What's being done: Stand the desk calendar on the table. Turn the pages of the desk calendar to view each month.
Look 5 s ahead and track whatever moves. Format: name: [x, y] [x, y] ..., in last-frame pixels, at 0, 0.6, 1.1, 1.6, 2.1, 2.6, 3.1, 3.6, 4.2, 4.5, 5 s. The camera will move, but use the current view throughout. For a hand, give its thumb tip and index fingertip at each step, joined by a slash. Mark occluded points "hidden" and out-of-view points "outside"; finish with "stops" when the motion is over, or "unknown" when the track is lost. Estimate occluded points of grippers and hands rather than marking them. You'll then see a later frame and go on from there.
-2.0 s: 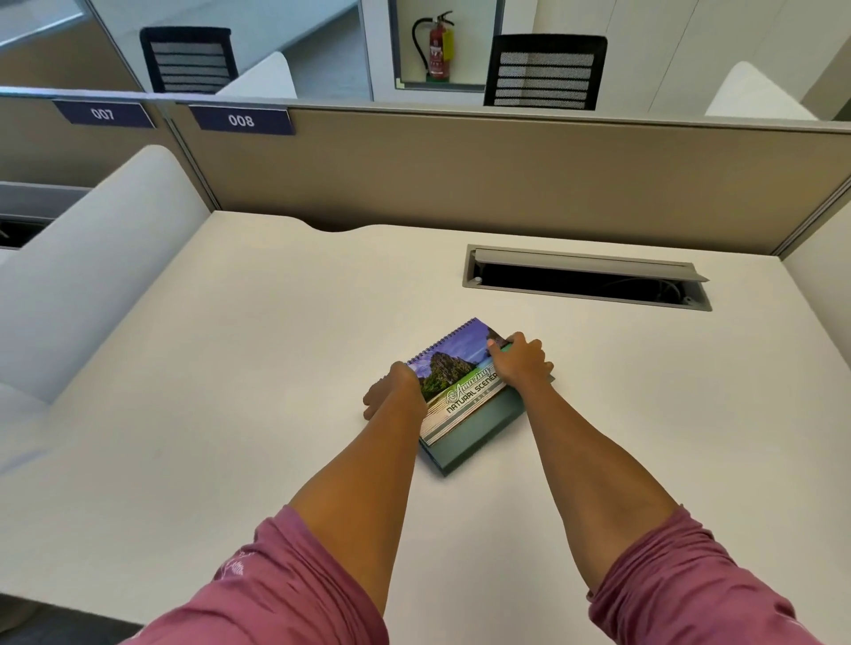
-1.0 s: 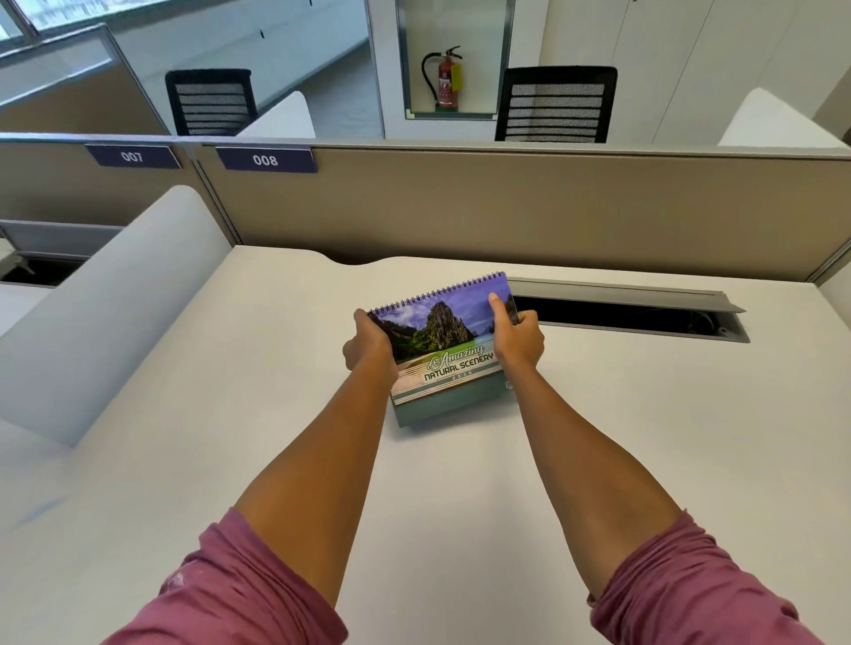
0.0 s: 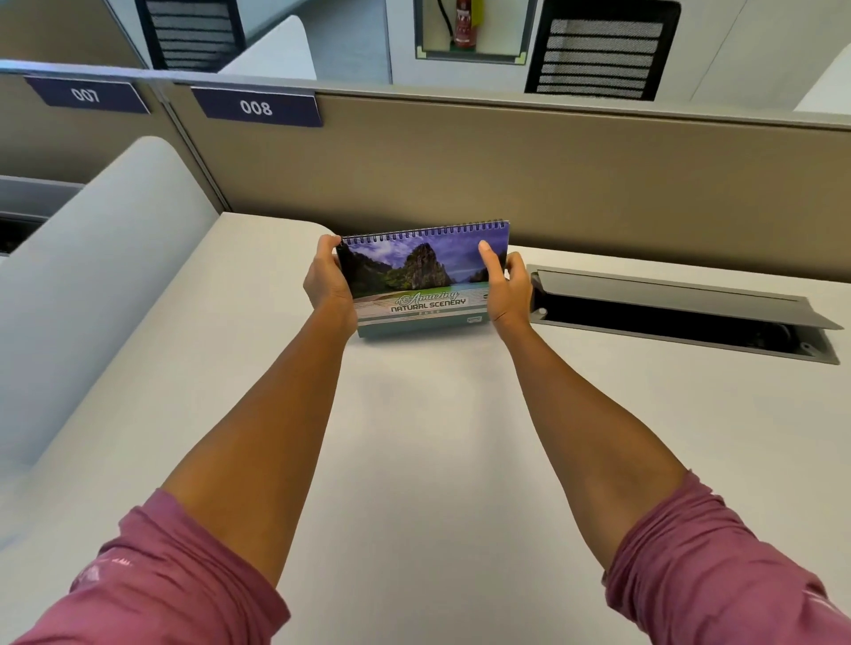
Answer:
left hand: [341, 242]/[355, 255] [340, 243]/[352, 255] [331, 261]/[357, 276] [356, 330]/[362, 317] [368, 356]/[353, 322] [375, 366]/[344, 332] [376, 362]/[350, 328] [376, 361]/[350, 327] [376, 363]/[361, 335] [374, 363]/[361, 340] [376, 358]/[351, 325]
right hand: [483, 252]/[492, 274] [471, 272]/[481, 272] [462, 296]/[480, 284] [480, 311]/[488, 299] [474, 322]/[497, 300] [472, 344]/[497, 316] [473, 338]/[497, 316] [471, 331]/[497, 311] [491, 316]/[499, 315] [536, 288]/[485, 298] [560, 183]/[474, 186]

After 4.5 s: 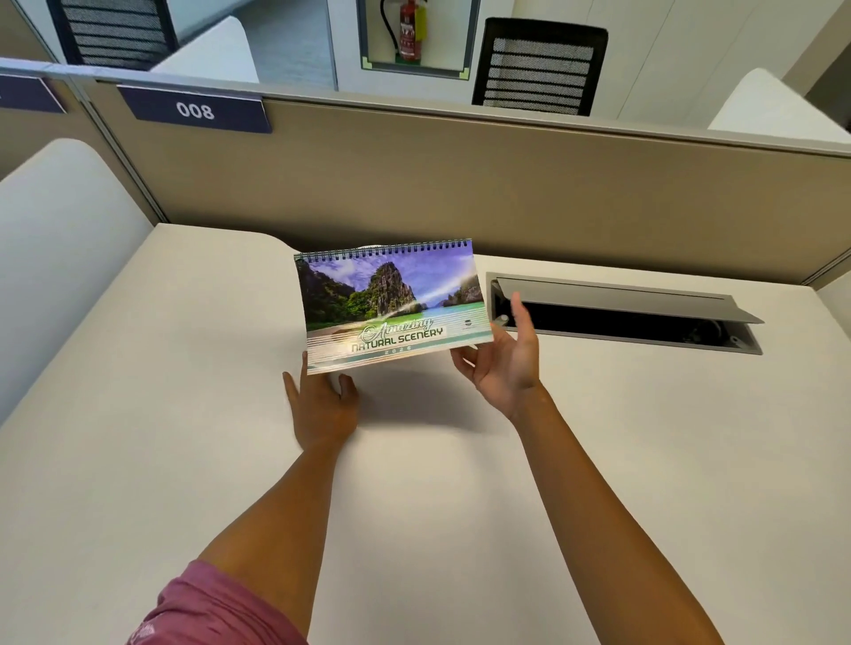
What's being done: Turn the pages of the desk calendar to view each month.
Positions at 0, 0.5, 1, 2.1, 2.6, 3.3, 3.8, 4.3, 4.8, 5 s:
left hand: [339, 380]/[323, 356] [341, 374]/[312, 341] [342, 374]/[313, 342] [343, 374]/[313, 344] [345, 373]/[314, 343] [344, 374]/[314, 346] [346, 376]/[323, 352] [343, 373]/[311, 340] stops
right hand: [504, 296]/[454, 308] [524, 193]/[439, 196] [511, 237]/[480, 235] [442, 331]/[465, 314] [452, 325]/[467, 323] [461, 328]/[466, 327] [486, 292]/[444, 311] [530, 216]/[438, 234] [526, 175]/[447, 182] [504, 208]/[457, 211]

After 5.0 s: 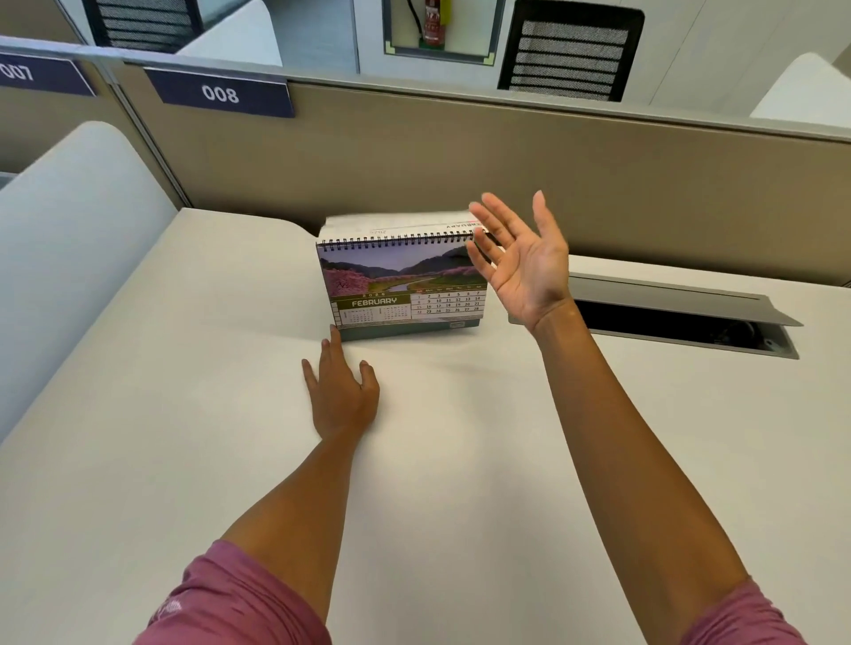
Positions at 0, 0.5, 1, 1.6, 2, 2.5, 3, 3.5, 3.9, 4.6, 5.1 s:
right hand: [534, 198]/[483, 201] [485, 311]/[496, 297] [472, 323]/[486, 303] [475, 320]/[485, 319] [474, 323]/[479, 325] [523, 282]/[470, 299] [564, 209]/[464, 211] [540, 228]/[485, 229] [494, 300]/[500, 292] [466, 318]/[494, 299] [477, 316]/[491, 307]

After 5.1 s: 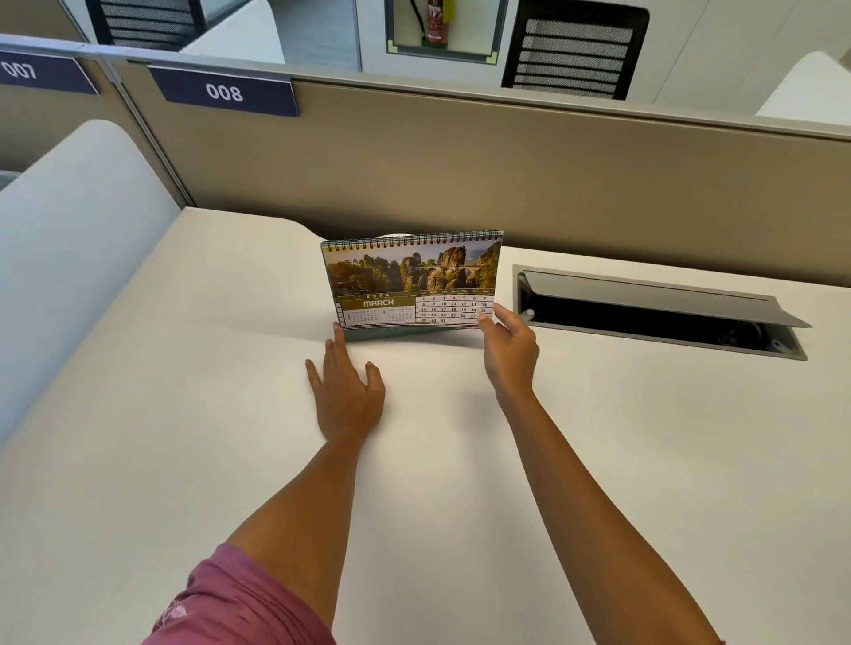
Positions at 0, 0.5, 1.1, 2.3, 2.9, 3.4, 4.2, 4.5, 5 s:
right hand: [483, 317]/[496, 307] [481, 317]/[494, 317] [491, 317]/[497, 320] [572, 204]/[456, 207] [525, 198]/[485, 202] [478, 320]/[494, 299] [482, 314]/[494, 314] [485, 317]/[496, 318] [483, 312]/[493, 312]

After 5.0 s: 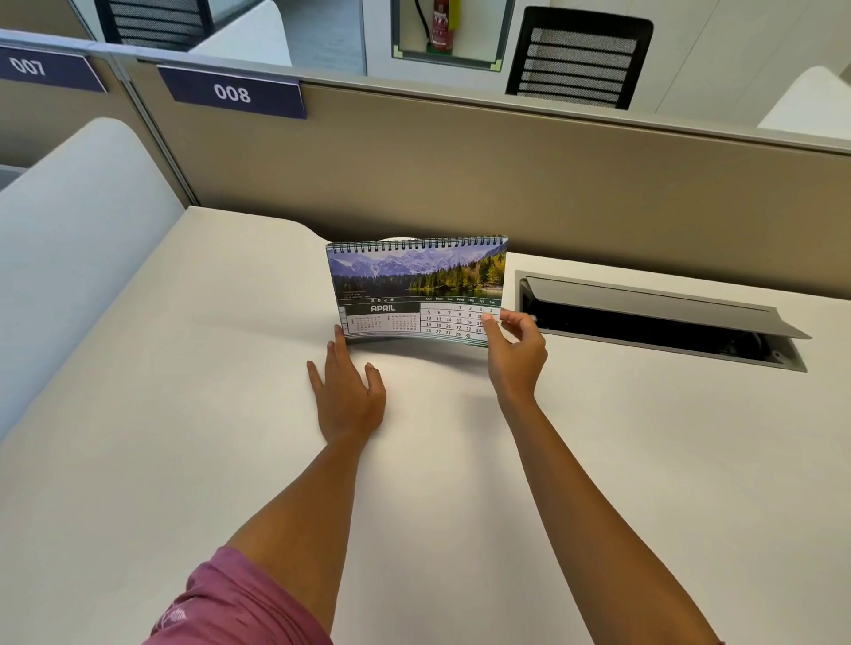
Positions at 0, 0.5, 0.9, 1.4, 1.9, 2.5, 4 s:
left hand: [365, 369]/[335, 330] [360, 375]/[336, 331] [360, 374]/[341, 338] [364, 370]/[338, 330] [364, 371]/[337, 329] [364, 370]/[337, 329] [366, 374]/[354, 334]
right hand: [486, 316]/[495, 317] [493, 303]/[476, 311] [551, 257]/[487, 267] [571, 195]/[482, 197] [550, 205]/[488, 204] [490, 292]/[502, 290] [513, 311]/[492, 314]

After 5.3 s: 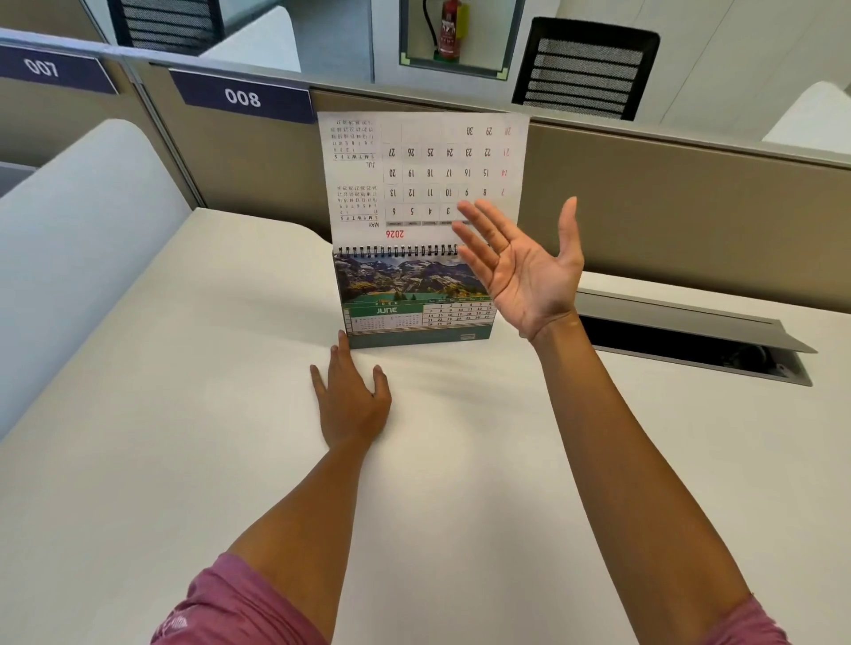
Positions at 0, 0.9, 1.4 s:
left hand: [373, 370]/[340, 335] [373, 368]/[341, 336] [387, 395]/[352, 357]
right hand: [560, 201]/[472, 207] [527, 304]/[516, 297] [483, 382]/[476, 378]

